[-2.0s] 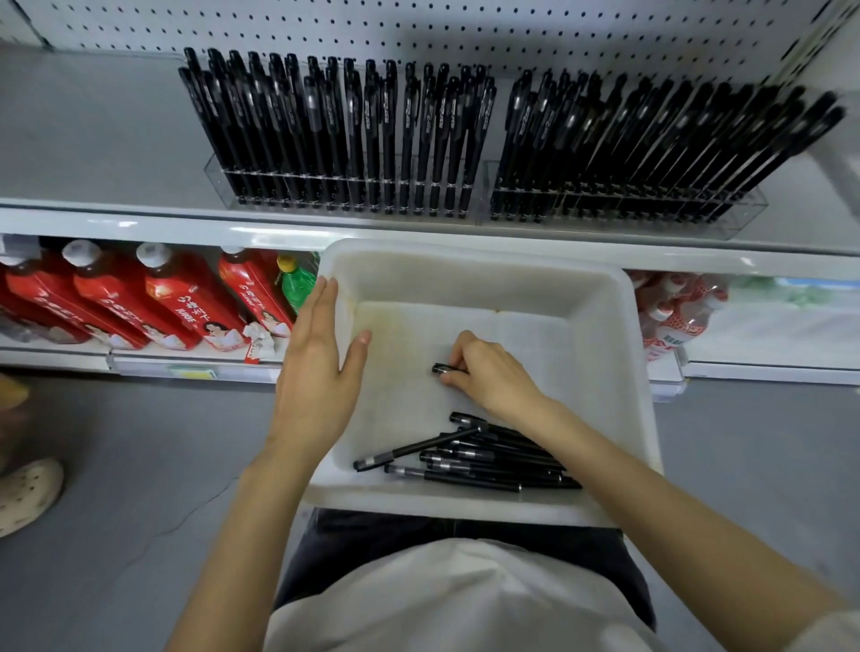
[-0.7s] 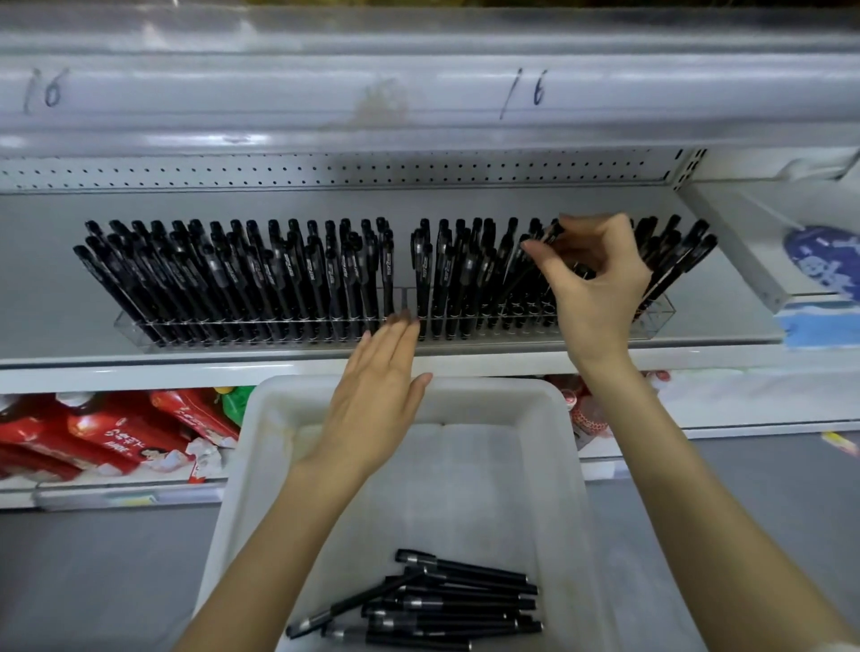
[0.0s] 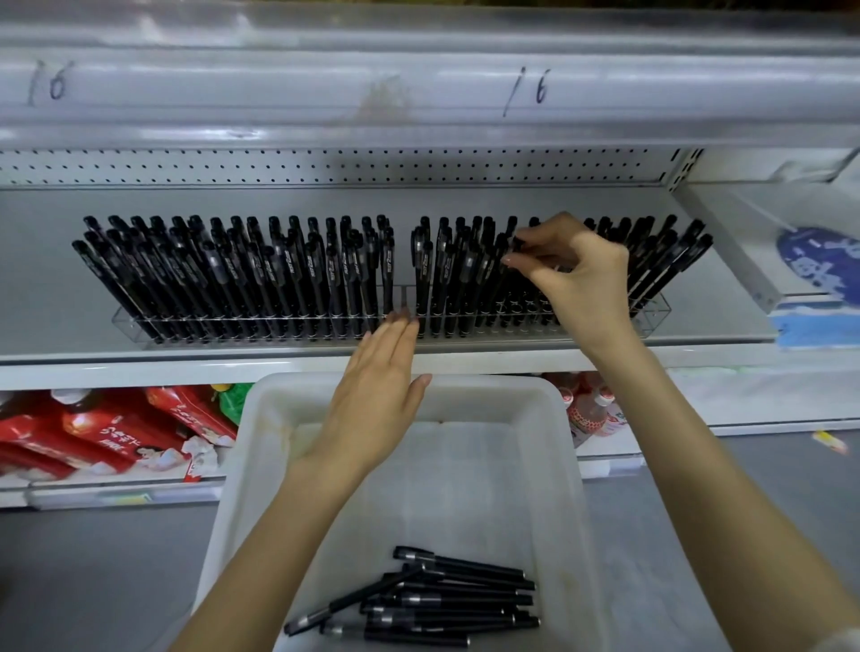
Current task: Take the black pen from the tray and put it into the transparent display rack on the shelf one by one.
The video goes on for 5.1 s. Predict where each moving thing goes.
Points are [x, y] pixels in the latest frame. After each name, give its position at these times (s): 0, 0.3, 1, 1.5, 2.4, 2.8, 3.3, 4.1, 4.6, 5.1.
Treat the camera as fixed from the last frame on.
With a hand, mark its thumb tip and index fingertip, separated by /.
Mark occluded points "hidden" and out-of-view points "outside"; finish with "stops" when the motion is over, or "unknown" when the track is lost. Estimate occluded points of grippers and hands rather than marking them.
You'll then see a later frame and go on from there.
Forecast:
black pen: [353, 598] [353, 598] [353, 598] [353, 598] [401, 523] [417, 504] [362, 521] [560, 282] [541, 274] [523, 287]
left hand: [427, 367]/[414, 310] [425, 370]/[414, 312] [425, 366]/[414, 309] [331, 416]/[311, 361] [319, 466]/[288, 391] [318, 471]/[284, 396] [324, 473]/[293, 391] [428, 365]/[411, 320] [427, 359]/[406, 326] [426, 360]/[406, 327]
right hand: [508, 258]/[517, 238] [501, 256]/[507, 234] [497, 272]/[502, 242] [439, 464]/[443, 443] [445, 528]/[443, 529] [450, 509]/[452, 497] [347, 538]/[355, 516] [586, 235]/[613, 231] [562, 232]/[581, 233] [537, 249]/[550, 241]

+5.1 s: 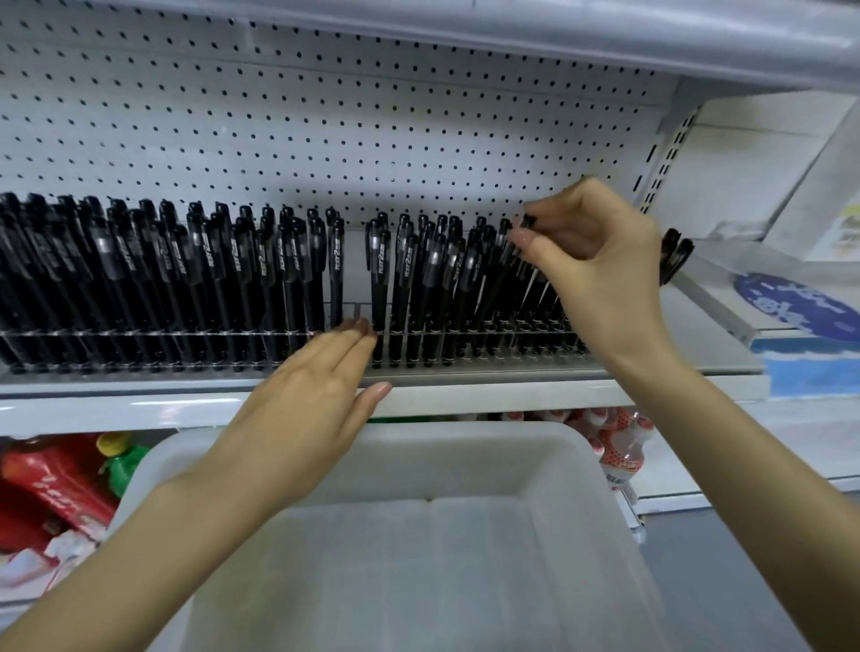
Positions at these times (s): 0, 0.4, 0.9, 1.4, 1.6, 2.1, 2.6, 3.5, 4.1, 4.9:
black pen: [500, 280] [479, 289] [483, 293] hidden hidden hidden hidden hidden hidden hidden
black pen: outside outside outside outside outside outside [439, 581] [543, 253] [507, 283] [496, 303]
left hand: [381, 381]/[358, 349] [380, 382]/[359, 346] [387, 379]/[369, 327] [366, 495]/[356, 407] [365, 495]/[362, 401] [380, 448]/[375, 379] [372, 436]/[372, 375] [387, 376]/[363, 349] [391, 391]/[353, 368] [389, 390]/[369, 338]
right hand: [513, 235]/[528, 220] [496, 241]/[499, 226] [504, 240]/[504, 214] outside outside outside [398, 541]/[391, 507] [545, 211]/[588, 189] [514, 241]/[524, 215] [498, 267]/[504, 244]

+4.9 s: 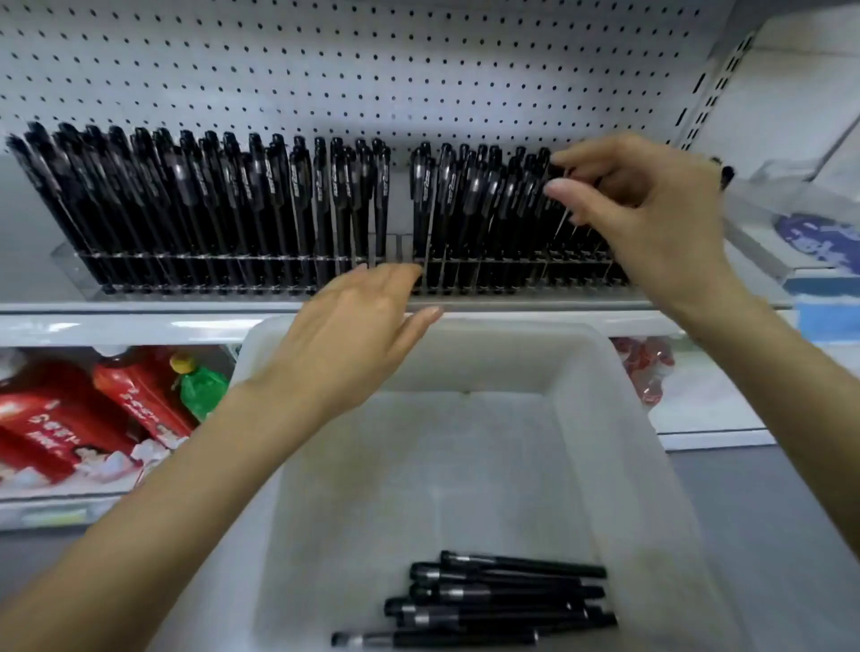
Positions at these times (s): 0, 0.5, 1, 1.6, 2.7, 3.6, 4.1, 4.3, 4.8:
black pen: [523, 565] [523, 565] [463, 578] [531, 528] [500, 320] [582, 191] [555, 215] [552, 218] hidden
black pen: [505, 581] [505, 581] [505, 581] [506, 530] [511, 522] stops
black pen: [499, 594] [499, 594] [499, 594] [515, 557] [516, 540] stops
left hand: [437, 303]/[416, 261] [396, 359]/[374, 312] [391, 364]/[372, 312] [395, 366]/[373, 312] [502, 351]/[522, 329] [452, 305]/[424, 238] [447, 305]/[422, 242] [450, 299]/[424, 233] [432, 318]/[407, 255]
right hand: [542, 186]/[547, 165] [447, 600]/[452, 567] [428, 625]/[440, 569] [448, 518]/[457, 492] [528, 250]/[526, 210] [590, 145]/[625, 124] [569, 160]/[576, 152] [564, 167]/[568, 153] [528, 274]/[532, 262]

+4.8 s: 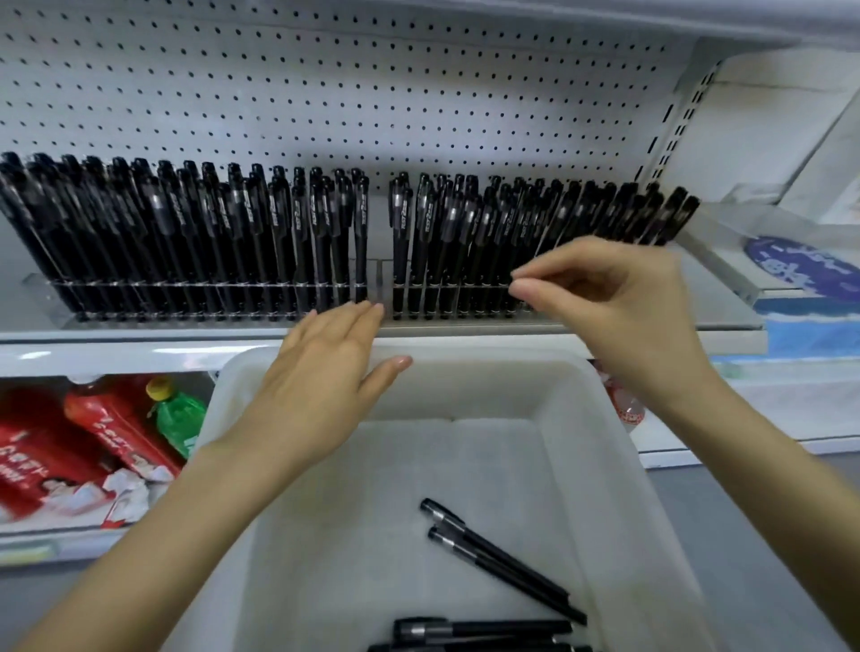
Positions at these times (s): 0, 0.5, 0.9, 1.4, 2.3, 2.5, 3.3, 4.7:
black pen: [494, 548] [494, 548] [490, 554] [496, 579] [519, 339] [570, 281] [570, 237] hidden
left hand: [409, 347]/[385, 284] [408, 383]/[374, 324] [395, 383]/[372, 325] [397, 376]/[377, 326] [524, 354]/[528, 330] [504, 314]/[491, 295] [427, 342]/[380, 310] [423, 391]/[385, 340]
right hand: [500, 305]/[503, 294] [428, 532]/[446, 502] [417, 544]/[434, 523] [419, 562]/[426, 539] [544, 294]/[557, 253] [604, 242]/[630, 205] [588, 201]/[599, 184] [462, 508]/[474, 490]

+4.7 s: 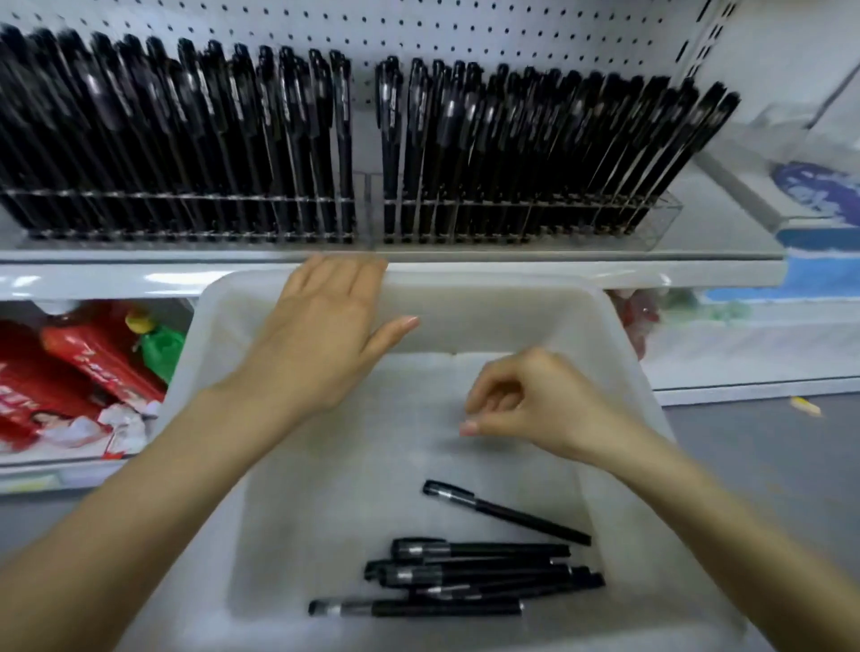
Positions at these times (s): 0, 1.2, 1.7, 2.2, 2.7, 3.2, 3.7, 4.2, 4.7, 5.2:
black pen: [507, 514] [500, 283] [613, 178] [643, 116] [596, 153] [582, 155] hidden hidden hidden hidden
black pen: [481, 548] [481, 548] [481, 548] [481, 548] [481, 548] [481, 548] [481, 548] [481, 548] [420, 522] [485, 510]
black pen: [457, 570] [457, 570] [457, 570] [457, 570] [457, 570] [457, 570] [457, 570] [457, 570] [435, 543] [429, 499]
black pen: [473, 577] [473, 577] [473, 577] [473, 577] [473, 577] [473, 577] [473, 577] [473, 577] [459, 556] [467, 549]
left hand: [416, 313]/[375, 263] [547, 290]/[515, 260] [525, 218]/[498, 222] [419, 253]/[376, 248] [418, 265]/[364, 254] [422, 270]/[368, 262] [430, 277]/[383, 228] [409, 350]/[366, 261] [415, 346]/[369, 258] [407, 328]/[371, 257]
right hand: [456, 435]/[469, 417] [521, 219]/[548, 176] [687, 95]/[754, 37] [677, 68]/[736, 33] [624, 90]/[635, 68] [602, 102]/[608, 72] [624, 91]/[631, 59] [412, 588]/[418, 554] [407, 549]/[420, 521] [412, 499]/[423, 477]

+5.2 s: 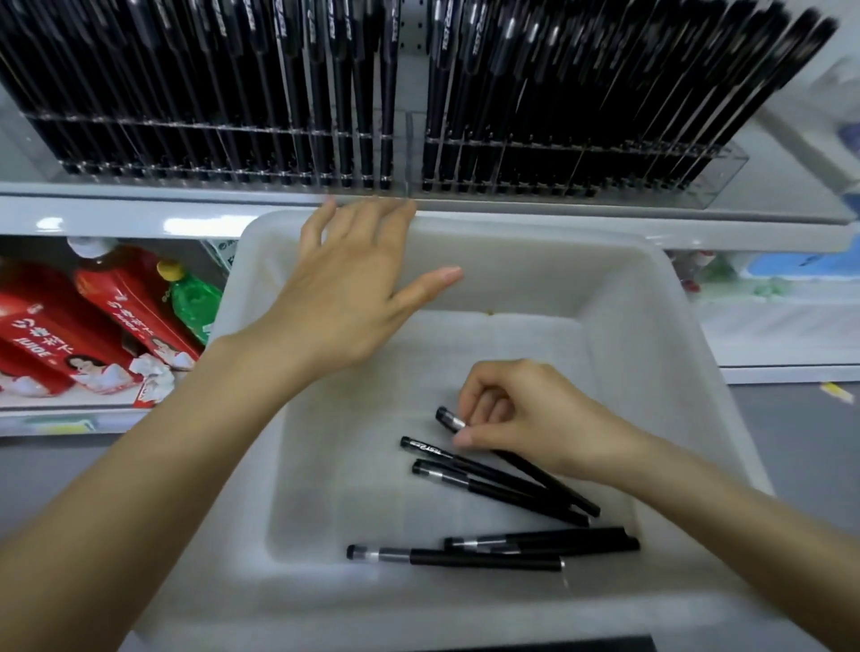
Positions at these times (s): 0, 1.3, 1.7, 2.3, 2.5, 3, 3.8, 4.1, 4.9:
black pen: [519, 462] [796, 10] [703, 64] [673, 83] [676, 84] hidden hidden hidden hidden
black pen: [484, 470] [484, 470] [484, 470] [484, 470] [484, 470] [484, 470] [496, 392] [680, 181] [836, 1]
left hand: [456, 264]/[414, 196] [473, 179]/[419, 172] [464, 187]/[412, 182] [465, 189]/[410, 190] [464, 189]/[414, 184] [464, 259]/[417, 198] [438, 220]/[409, 183] [461, 151]/[416, 118] [461, 199]/[406, 161]
right hand: [449, 445]/[462, 423] outside [727, 16]/outside [703, 28]/outside [711, 27]/outside [514, 287]/[509, 275] [443, 379]/[455, 360] [657, 133]/[722, 41] outside

